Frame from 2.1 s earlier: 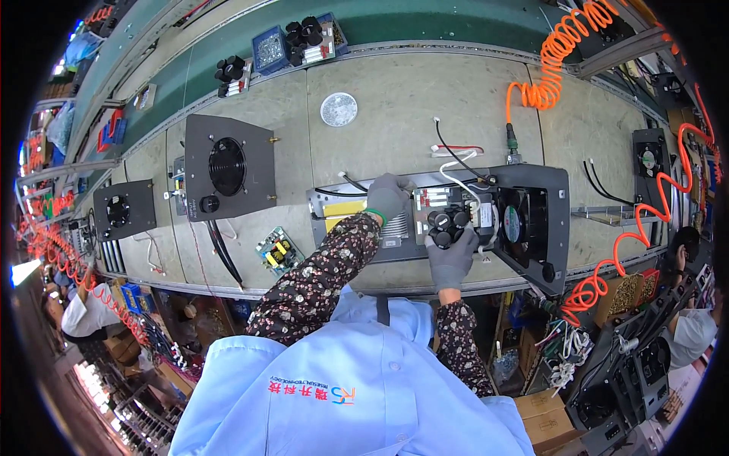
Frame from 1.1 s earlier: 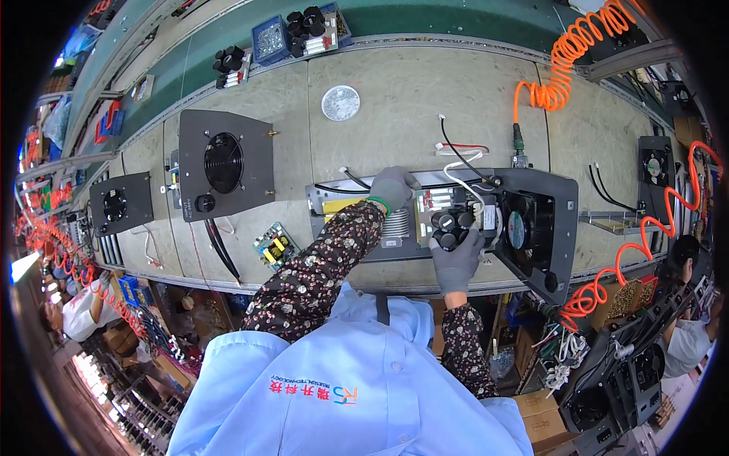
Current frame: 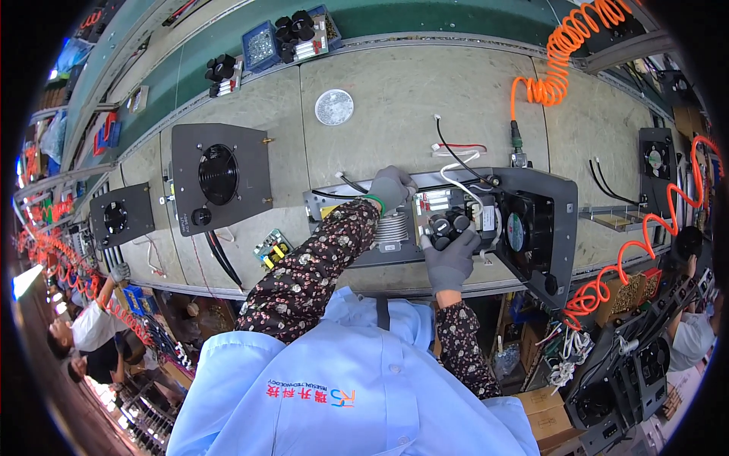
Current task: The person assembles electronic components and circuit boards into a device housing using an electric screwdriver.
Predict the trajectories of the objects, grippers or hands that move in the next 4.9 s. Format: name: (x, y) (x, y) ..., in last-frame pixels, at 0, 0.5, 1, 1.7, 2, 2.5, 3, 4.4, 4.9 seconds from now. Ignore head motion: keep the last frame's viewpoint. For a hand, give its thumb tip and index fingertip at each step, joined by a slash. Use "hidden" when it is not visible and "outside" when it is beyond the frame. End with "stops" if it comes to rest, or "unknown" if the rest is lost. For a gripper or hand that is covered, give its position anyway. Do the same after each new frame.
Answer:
circuit board with large black capacitors: (445, 218) (447, 219) (470, 237) (461, 241) (456, 238) (453, 234) (454, 236) (453, 231) (451, 229)
left hand: (409, 190)/(411, 189) (411, 189)/(411, 186) (447, 243)/(466, 204) (442, 234)/(455, 209) (431, 233)/(450, 214) (432, 237)/(448, 219) (435, 228)/(443, 215) (412, 231)/(451, 211) (429, 233)/(457, 213)
right hand: (427, 239)/(471, 225) (427, 232)/(470, 225) (446, 247)/(456, 236) (440, 239)/(440, 231) (439, 236)/(444, 231) (441, 241)/(443, 230) (434, 231)/(443, 223) (413, 236)/(452, 229) (426, 234)/(465, 224)

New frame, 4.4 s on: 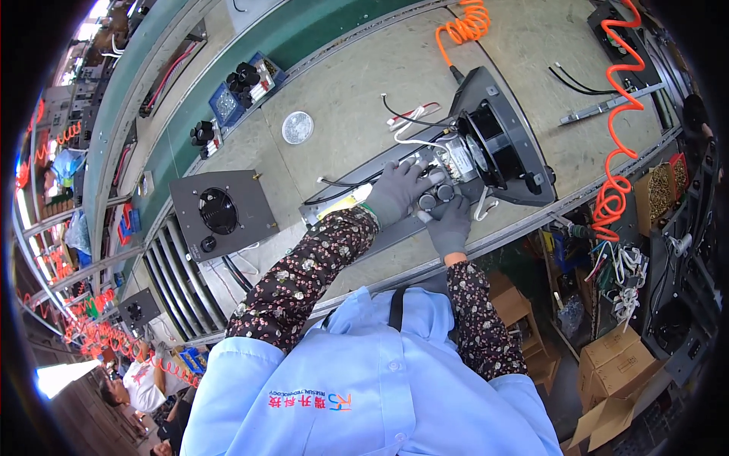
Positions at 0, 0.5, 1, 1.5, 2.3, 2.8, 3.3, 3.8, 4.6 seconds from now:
circuit board with large black capacitors: (436, 187) (435, 187) (410, 192) stops
green circuit board with yellow transformers: (293, 267) (293, 267) (293, 267) (295, 275) (281, 277) (268, 287) (341, 261) (353, 237) (354, 230)
gray-green conveyor pallet board: (239, 222) (239, 222) (239, 222) (237, 267) (231, 274) (220, 281) (197, 292) (200, 269) (200, 269)
left hand: (411, 209)/(437, 175) (428, 205)/(443, 175) (312, 282)/(302, 277) (319, 284)/(293, 281) (320, 282)/(288, 281) (300, 292)/(268, 290) (280, 275)/(272, 272) (358, 233)/(360, 227) (342, 234)/(349, 233)
right hand: (417, 215)/(451, 194) (431, 210)/(463, 185) (380, 262)/(376, 247) (329, 269)/(303, 259) (309, 272)/(300, 252) (293, 280)/(292, 261) (381, 255)/(369, 233) (380, 242)/(361, 224) (560, 165)/(572, 163)

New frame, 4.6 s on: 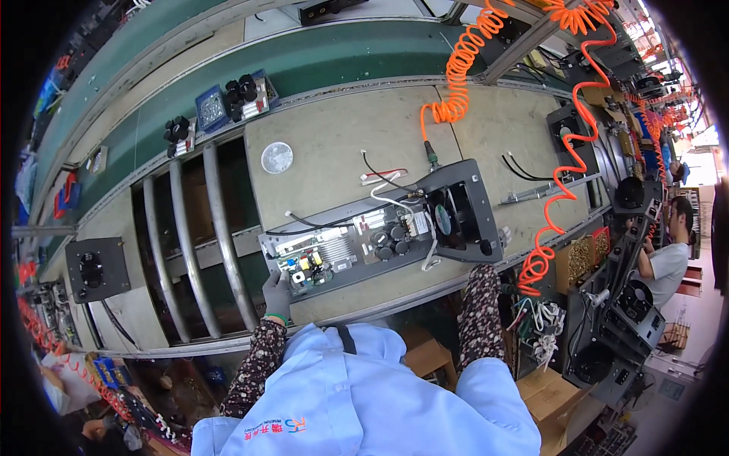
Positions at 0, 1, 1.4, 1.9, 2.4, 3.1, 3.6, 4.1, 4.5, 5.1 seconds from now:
green circuit board with yellow transformers: (303, 269) (295, 274) (293, 275) (268, 278) (272, 279) (279, 282) stops
dark gray device housing with fan: (399, 231) (387, 237) (379, 239) (355, 248) (336, 253) (339, 246) stops
left hand: (285, 271)/(291, 271) (269, 278)/(266, 277) (263, 277)/(262, 277) (244, 285)/(239, 282) (246, 279)/(245, 279) (259, 284)/(259, 279) (259, 285)/(258, 281) (255, 283)/(255, 282) stops
right hand: (487, 232)/(498, 230) (439, 221)/(456, 226) (454, 236)/(469, 240) (461, 250)/(474, 249) (364, 313)/(371, 311) (289, 310)/(299, 296) (291, 311)/(299, 306) (300, 286)/(305, 279) (296, 256)/(295, 250) (299, 256)/(297, 250)

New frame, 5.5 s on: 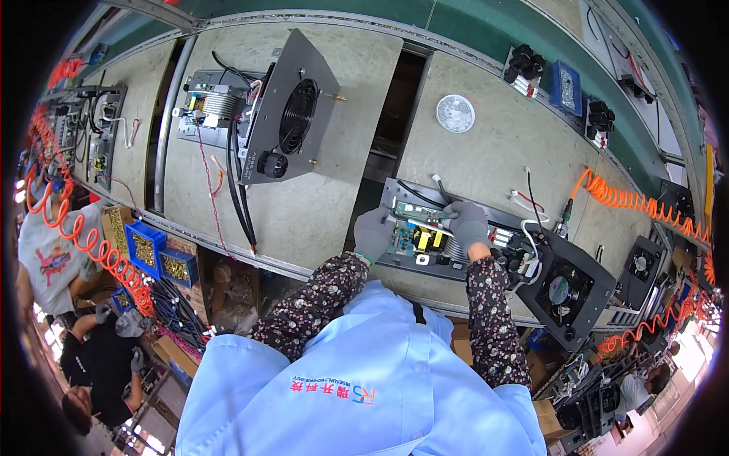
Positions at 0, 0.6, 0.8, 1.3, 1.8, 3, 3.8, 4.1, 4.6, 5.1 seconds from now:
left hand: (391, 216)/(390, 214) (392, 215)/(390, 213) (392, 214)/(390, 212) (392, 210)/(389, 208) (393, 211)/(391, 209) (392, 215)/(389, 212) (388, 231)/(389, 223) stops
right hand: (444, 221)/(443, 212) (444, 221)/(446, 210) (445, 220)/(445, 211) (448, 207)/(447, 201) (415, 204)/(419, 196) (409, 203)/(418, 200) (453, 210)/(453, 205) (450, 207)/(452, 201) stops

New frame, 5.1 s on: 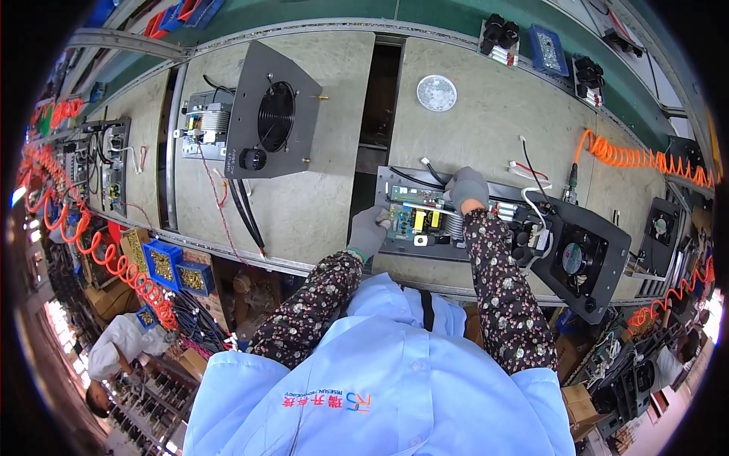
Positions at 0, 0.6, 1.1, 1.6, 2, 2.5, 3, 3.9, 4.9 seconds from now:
green circuit board with yellow transformers: (417, 217) (417, 201) (415, 207) (412, 209) (410, 203) (417, 200) (412, 211) (384, 190) (413, 191)
left hand: (388, 221)/(385, 215) (385, 203)/(383, 199) (390, 213)/(387, 204) (385, 217)/(385, 205) (383, 214)/(383, 202) (385, 214)/(385, 199) (398, 241)/(384, 198) (384, 217)/(387, 176) (414, 199)/(424, 163)
right hand: (445, 191)/(453, 183) (457, 188)/(466, 185) (433, 224)/(431, 225) (430, 229)/(428, 228) (427, 224)/(425, 224) (448, 223)/(451, 223) (470, 235)/(471, 230) (448, 240)/(453, 235) (562, 294)/(555, 285)

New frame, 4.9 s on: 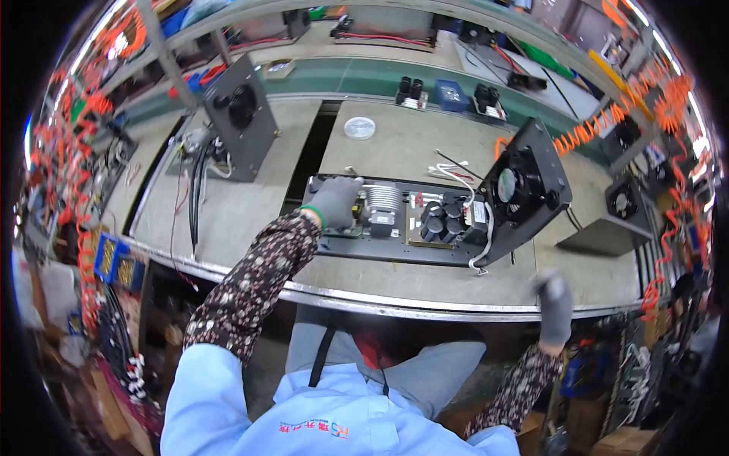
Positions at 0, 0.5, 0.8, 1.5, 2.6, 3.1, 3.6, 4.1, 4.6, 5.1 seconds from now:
green circuit board with yellow transformers: (347, 213) (343, 215) (349, 213) (352, 214) (349, 214) (345, 210) (343, 211) (331, 218) (329, 214) (343, 213)
power screwdriver with orange coiled hose: hidden hidden (563, 244) (316, 197) (335, 187) (382, 140) (370, 142) (313, 173) (311, 176) (376, 256)
left hand: (348, 220)/(356, 184) (350, 228)/(329, 189) (357, 235)/(340, 195) (366, 238)/(347, 197) (365, 242)/(346, 200) (362, 243)/(342, 200) (362, 242)/(343, 201) (327, 224)/(326, 207) (323, 216)/(324, 201) (378, 149)/(360, 115)
right hand: (544, 278)/(532, 278) (525, 220)/(523, 214) (584, 227)/(576, 220) (369, 217)/(380, 194) (357, 210)/(366, 192) (364, 146)/(372, 134) (354, 150)/(362, 137) (304, 191)/(311, 174) (321, 210)/(328, 190) (391, 294)/(399, 274)

